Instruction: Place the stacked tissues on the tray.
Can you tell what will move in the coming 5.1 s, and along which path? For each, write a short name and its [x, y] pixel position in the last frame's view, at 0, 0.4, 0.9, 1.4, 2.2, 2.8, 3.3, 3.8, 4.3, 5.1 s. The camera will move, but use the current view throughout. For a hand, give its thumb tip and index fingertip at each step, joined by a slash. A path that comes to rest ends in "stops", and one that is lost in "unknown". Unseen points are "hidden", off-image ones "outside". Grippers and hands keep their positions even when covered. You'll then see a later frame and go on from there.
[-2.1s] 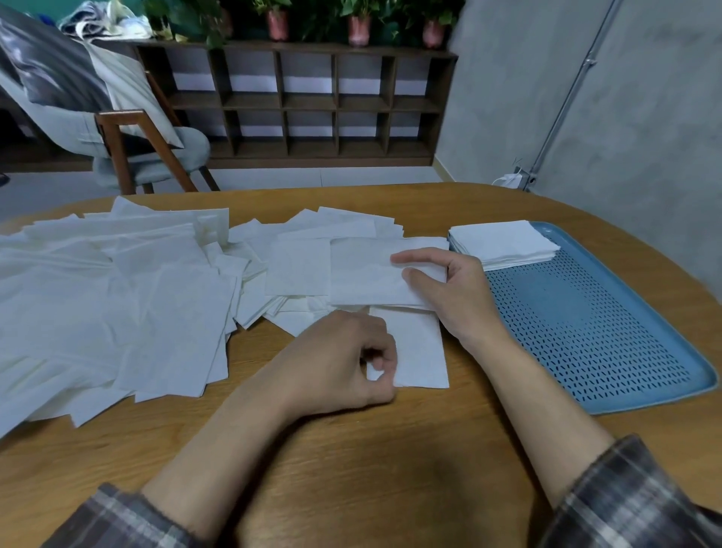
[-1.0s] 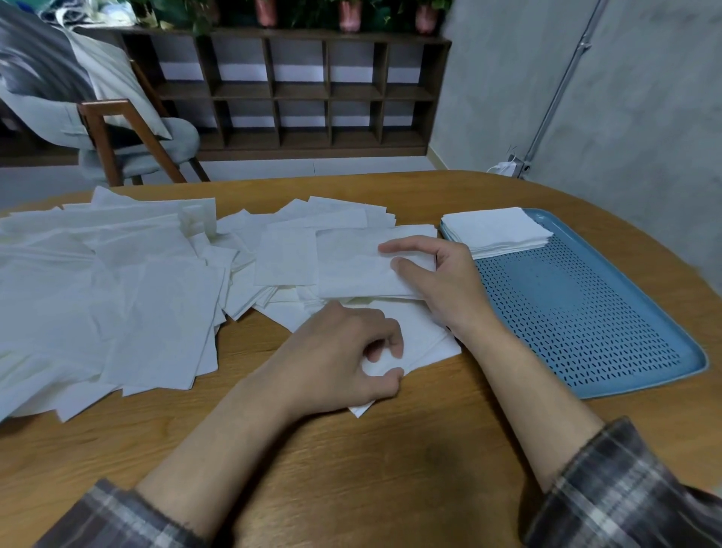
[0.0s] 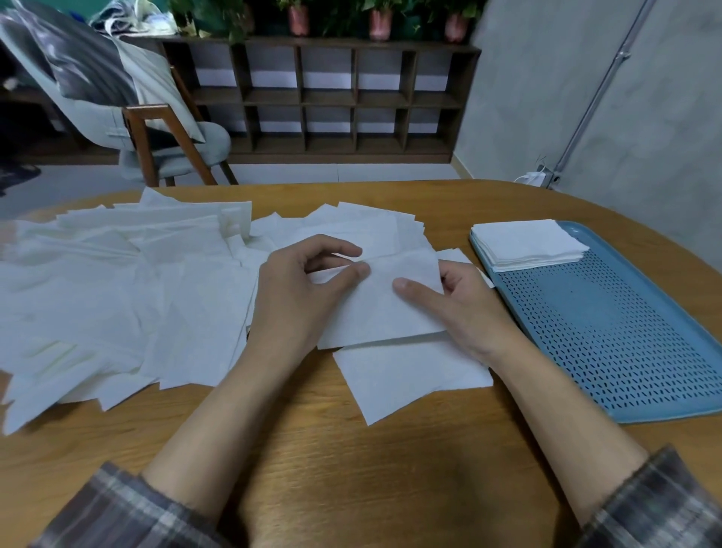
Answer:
stack of white tissues: [381, 296] [380, 299] [382, 303] [404, 278] [398, 270] [383, 301] [383, 303] [389, 297] [405, 277] [391, 295]
white tissue: [397, 373] [397, 373] [397, 373] [420, 364] [401, 309] [381, 296] hidden hidden hidden hidden
white tissue: hidden hidden hidden hidden [414, 368] [414, 368] [414, 368] [414, 368] [432, 353] [386, 297]
left hand: [364, 264]/[358, 254] [362, 261]/[362, 258] [360, 260]/[363, 255] [435, 392]/[423, 373] [378, 307]/[390, 314] [370, 267]/[359, 247] [374, 275]/[365, 256] [358, 259]/[363, 250] [434, 389]/[429, 379] [365, 263]/[370, 259]
right hand: [400, 280]/[395, 280] [403, 276]/[394, 266] [403, 286]/[399, 255] [425, 272]/[411, 259] [441, 236]/[405, 260] [401, 285]/[396, 246] [400, 285]/[404, 227] [408, 289]/[395, 271] [425, 275]/[413, 253] [404, 270]/[402, 281]

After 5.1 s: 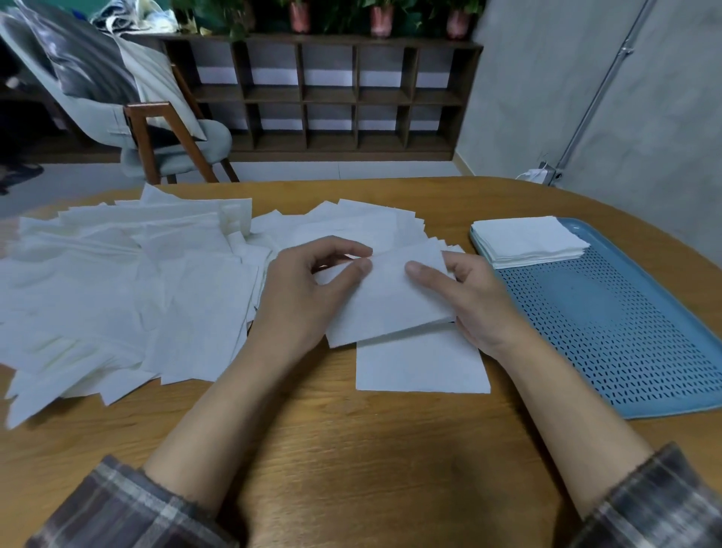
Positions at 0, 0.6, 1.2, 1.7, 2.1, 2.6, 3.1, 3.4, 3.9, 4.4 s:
stack of white tissues: [390, 292] [385, 298] [388, 286] [405, 271] [402, 275] [401, 277] [394, 293] [387, 303] [386, 307] [387, 280]
white tissue: [420, 358] [420, 358] [420, 358] [427, 357] [433, 354] [431, 346] [386, 312] [385, 301] hidden hidden
left hand: [365, 259]/[370, 255] [366, 263]/[364, 254] [368, 254]/[355, 224] [435, 392]/[431, 368] [431, 385]/[429, 376] [421, 364]/[419, 367] [374, 273]/[375, 267] [368, 271]/[364, 261] [372, 264]/[369, 254] [356, 259]/[354, 238]
right hand: [404, 266]/[402, 277] [400, 282]/[398, 236] [404, 274]/[402, 227] [420, 271]/[413, 253] [419, 273]/[408, 255] [419, 277]/[406, 259] [404, 274]/[394, 276] [398, 279]/[391, 253] [393, 290]/[395, 227] [404, 280]/[399, 250]

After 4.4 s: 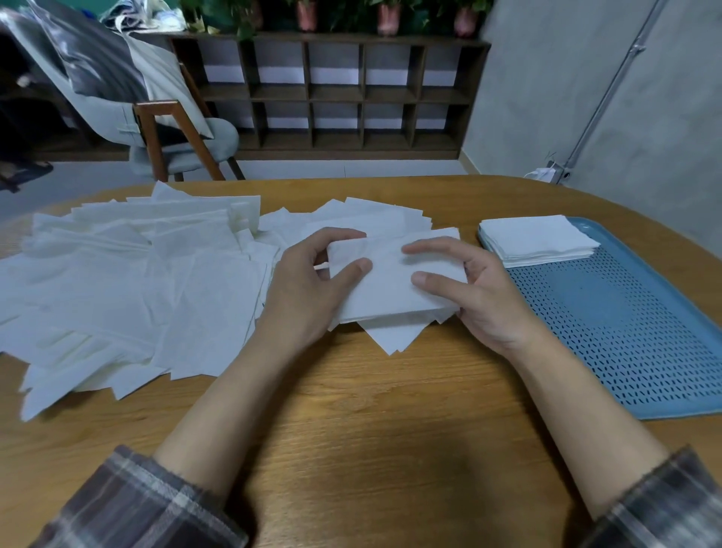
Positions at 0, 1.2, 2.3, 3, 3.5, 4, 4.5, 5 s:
stack of white tissues: [395, 278] [439, 238] [397, 284] [393, 287] [401, 271] [430, 251] stops
white tissue: [395, 327] [399, 316] [388, 294] [392, 284] hidden hidden hidden hidden
white tissue: hidden hidden hidden hidden hidden [396, 305] [400, 307] [397, 290]
left hand: [364, 257]/[363, 236] [402, 349]/[389, 347] [376, 269]/[370, 249] [372, 265]/[363, 243] [374, 262]/[357, 221] [397, 327]/[395, 308] [398, 320]/[397, 324] [389, 283]/[389, 291]
right hand: [412, 278]/[408, 248] [454, 249]/[450, 223] [418, 261]/[409, 260] [406, 276]/[422, 208] [418, 270]/[408, 244] [448, 255]/[438, 230] [446, 255]/[435, 230] [447, 258]/[431, 233]

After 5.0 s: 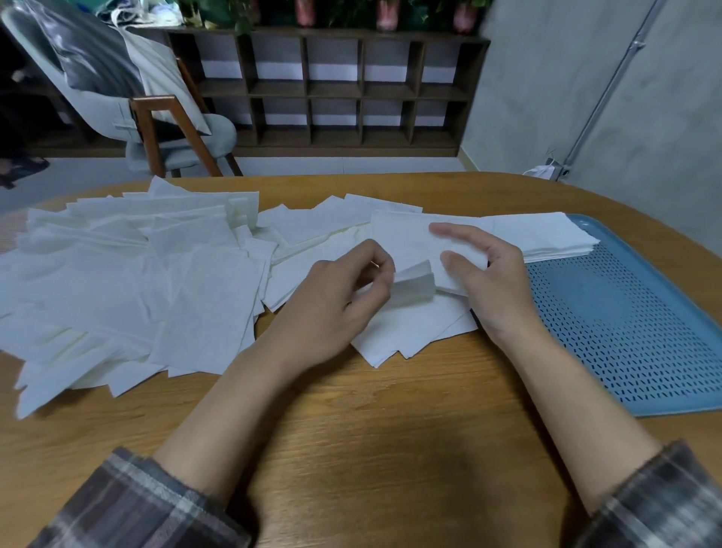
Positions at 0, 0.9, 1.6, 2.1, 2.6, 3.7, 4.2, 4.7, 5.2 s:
stack of white tissues: [426, 247] [392, 285] [398, 275] [402, 265] [418, 257] [418, 258] [424, 254] [427, 250] [406, 267]
white tissue: hidden [413, 332] [413, 332] [413, 332] [423, 318] [420, 313] [436, 340] [426, 336] [404, 292]
left hand: [389, 279]/[388, 288] [372, 260]/[364, 239] [363, 242]/[348, 221] [392, 274]/[364, 215] [416, 337]/[416, 337] [398, 300]/[404, 303] [410, 349]/[406, 345] [398, 303]/[403, 299] [366, 252]/[375, 257]
right hand: [447, 255]/[431, 229] [408, 266]/[406, 227] [418, 257]/[435, 196] [421, 267]/[411, 241] [435, 258]/[431, 225] [440, 262]/[428, 229] [448, 257]/[438, 222] [449, 254]/[439, 219] [454, 226]/[416, 239]

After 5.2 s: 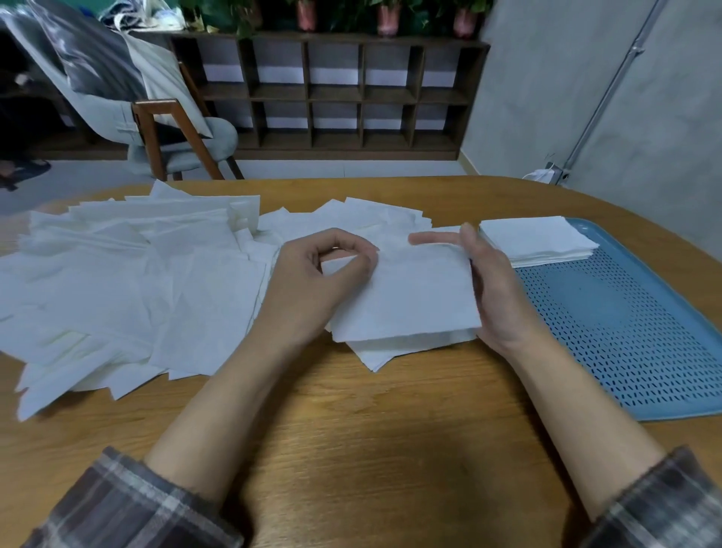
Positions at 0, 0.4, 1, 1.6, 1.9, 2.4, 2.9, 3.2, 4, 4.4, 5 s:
stack of white tissues: [406, 271] [393, 282] [401, 277] [418, 262] [420, 262] [416, 264] [398, 293] [394, 297] [399, 284] [410, 265] [421, 257]
white tissue: [404, 296] [392, 283] [405, 275] hidden hidden hidden hidden hidden hidden hidden hidden
white tissue: [417, 341] [417, 341] [417, 341] [417, 341] [423, 326] [416, 314] [395, 296] [389, 296] hidden hidden hidden
white tissue: hidden hidden hidden hidden hidden hidden [382, 350] [382, 350] [382, 350] [382, 350] [412, 319]
left hand: [367, 256]/[375, 261] [369, 247]/[370, 246] [365, 234]/[361, 222] [411, 297]/[399, 259] [422, 343]/[420, 342] [398, 316]/[403, 319] [378, 268]/[378, 258] [376, 267]/[376, 259] [379, 263]/[370, 228] [391, 284]/[373, 239] [409, 332]/[410, 337]
right hand: [454, 230]/[416, 243] [417, 260]/[405, 240] [433, 245]/[444, 193] [436, 260]/[428, 238] [436, 259]/[428, 238] [436, 253]/[421, 245] [412, 276]/[404, 260] [415, 284]/[398, 235] [416, 261]/[435, 202] [430, 266]/[421, 239] [436, 260]/[430, 231]

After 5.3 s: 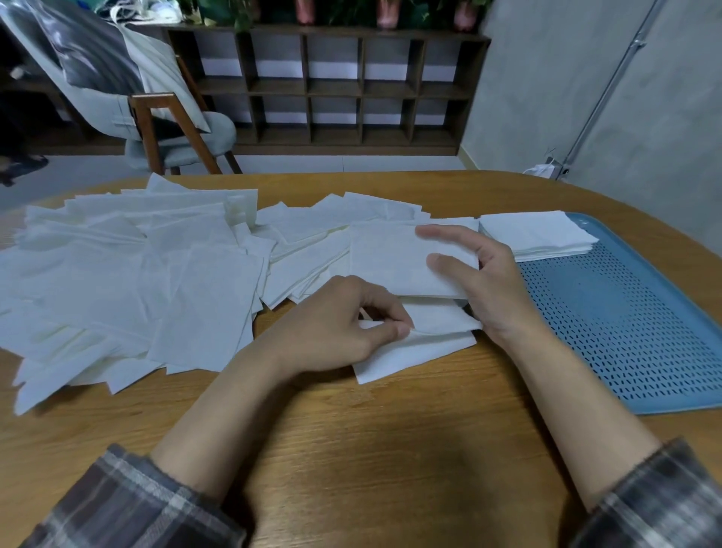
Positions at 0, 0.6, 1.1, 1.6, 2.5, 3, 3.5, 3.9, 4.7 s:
stack of white tissues: [412, 259] [405, 260] [394, 276] [399, 275] [421, 249] [418, 248] [396, 272] stops
white tissue: [417, 323] [408, 297] [389, 276] hidden hidden hidden hidden hidden hidden
white tissue: [412, 350] [412, 350] [412, 350] [412, 350] [410, 336] [402, 325] [383, 283] [387, 278] hidden
left hand: [405, 325]/[411, 331] [369, 266]/[381, 281] [370, 254]/[367, 232] [362, 248]/[354, 228] [397, 309]/[387, 297] [401, 300]/[398, 297] [373, 255]/[363, 232] [368, 252]/[375, 246] [365, 247]/[361, 216]
right hand: [432, 257]/[420, 233] [461, 219]/[413, 240] [412, 264]/[406, 243] [412, 260]/[429, 193] [437, 255]/[429, 225] [440, 245]/[429, 225] [413, 262]/[406, 250] [408, 264]/[403, 218] [412, 272]/[400, 246]

